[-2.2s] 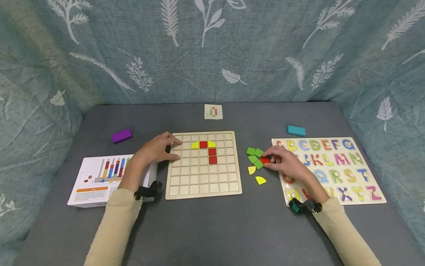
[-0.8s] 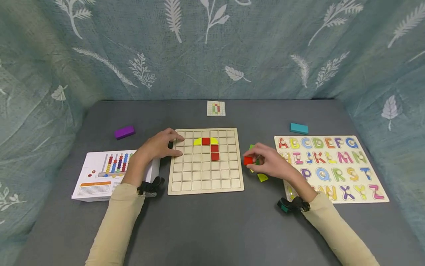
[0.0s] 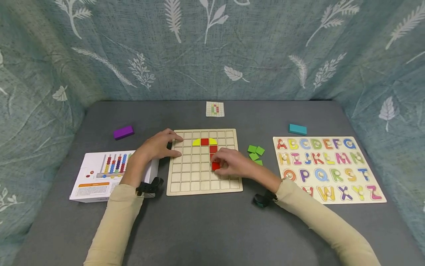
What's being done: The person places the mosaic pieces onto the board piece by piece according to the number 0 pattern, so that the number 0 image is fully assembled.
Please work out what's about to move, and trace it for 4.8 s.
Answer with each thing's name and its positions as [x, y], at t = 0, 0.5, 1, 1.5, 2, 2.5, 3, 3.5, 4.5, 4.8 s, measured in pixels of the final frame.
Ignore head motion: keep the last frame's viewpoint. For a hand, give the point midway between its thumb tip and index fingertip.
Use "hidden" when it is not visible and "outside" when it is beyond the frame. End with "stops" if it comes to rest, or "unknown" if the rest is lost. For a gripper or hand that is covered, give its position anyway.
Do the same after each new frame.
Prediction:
right hand: [206, 167] [206, 165] [206, 165] [209, 167] [245, 155] [248, 156] [245, 155] [243, 154] [247, 168] [248, 175]

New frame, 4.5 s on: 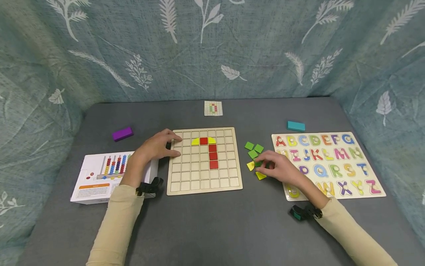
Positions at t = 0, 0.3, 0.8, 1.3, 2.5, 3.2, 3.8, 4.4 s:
yellow quarter-circle tile: [261, 176] [260, 174] [261, 177] [260, 179] [242, 174] [214, 175] stops
right hand: [246, 166] [247, 174] [247, 177] [248, 179] [232, 176] [203, 178] [202, 176] [231, 143]

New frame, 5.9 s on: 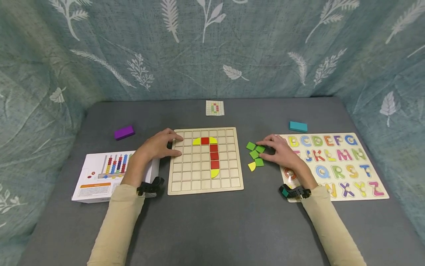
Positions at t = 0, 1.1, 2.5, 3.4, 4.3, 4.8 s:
green square tile: [260, 149] [263, 148] [201, 172] [206, 174] stops
right hand: [249, 149] [250, 149] [190, 174] [195, 174] [239, 161] [239, 165]

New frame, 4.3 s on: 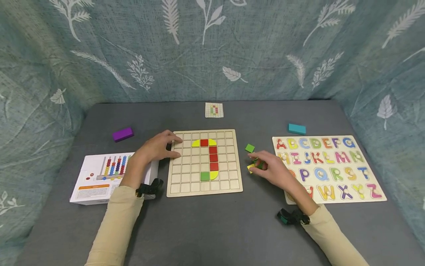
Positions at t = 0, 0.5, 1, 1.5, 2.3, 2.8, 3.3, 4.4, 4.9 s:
yellow quarter-circle tile: [250, 168] [251, 167] [251, 167] [251, 168] [251, 168] [251, 170] [240, 167] [206, 166] [188, 177]
right hand: [239, 162] [239, 166] [238, 167] [240, 166] [244, 167] [237, 170] [231, 168] [197, 169] [179, 176]

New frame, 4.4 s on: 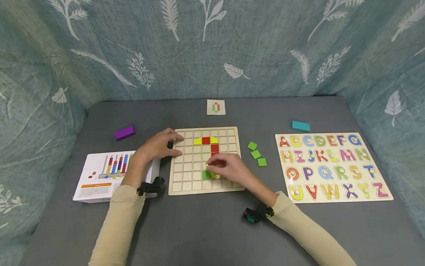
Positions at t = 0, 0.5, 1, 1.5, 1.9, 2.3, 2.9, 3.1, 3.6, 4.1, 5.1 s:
yellow quarter-circle tile: [208, 165] [189, 175] [194, 173] [195, 173] stops
green square tile: [262, 162] [262, 162] [262, 162] [262, 162] [262, 162] [262, 162] [262, 162] [263, 162] [263, 164] [264, 160] [249, 156]
right hand: [199, 168] [180, 174] [186, 173] [188, 175] [218, 159] [249, 153] [249, 161] [250, 163] [250, 163] [252, 159] [239, 157]

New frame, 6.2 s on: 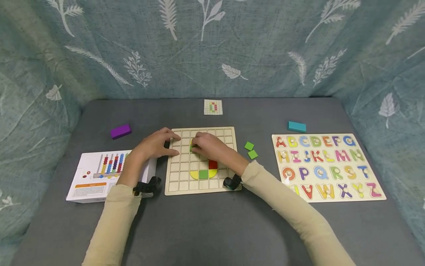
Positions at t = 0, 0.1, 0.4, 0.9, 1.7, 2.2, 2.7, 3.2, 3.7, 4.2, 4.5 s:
right hand: [185, 150] [185, 150] [185, 149] [186, 152] [246, 147] [246, 148] [245, 149] [243, 151] [243, 156] [243, 161] [240, 159]

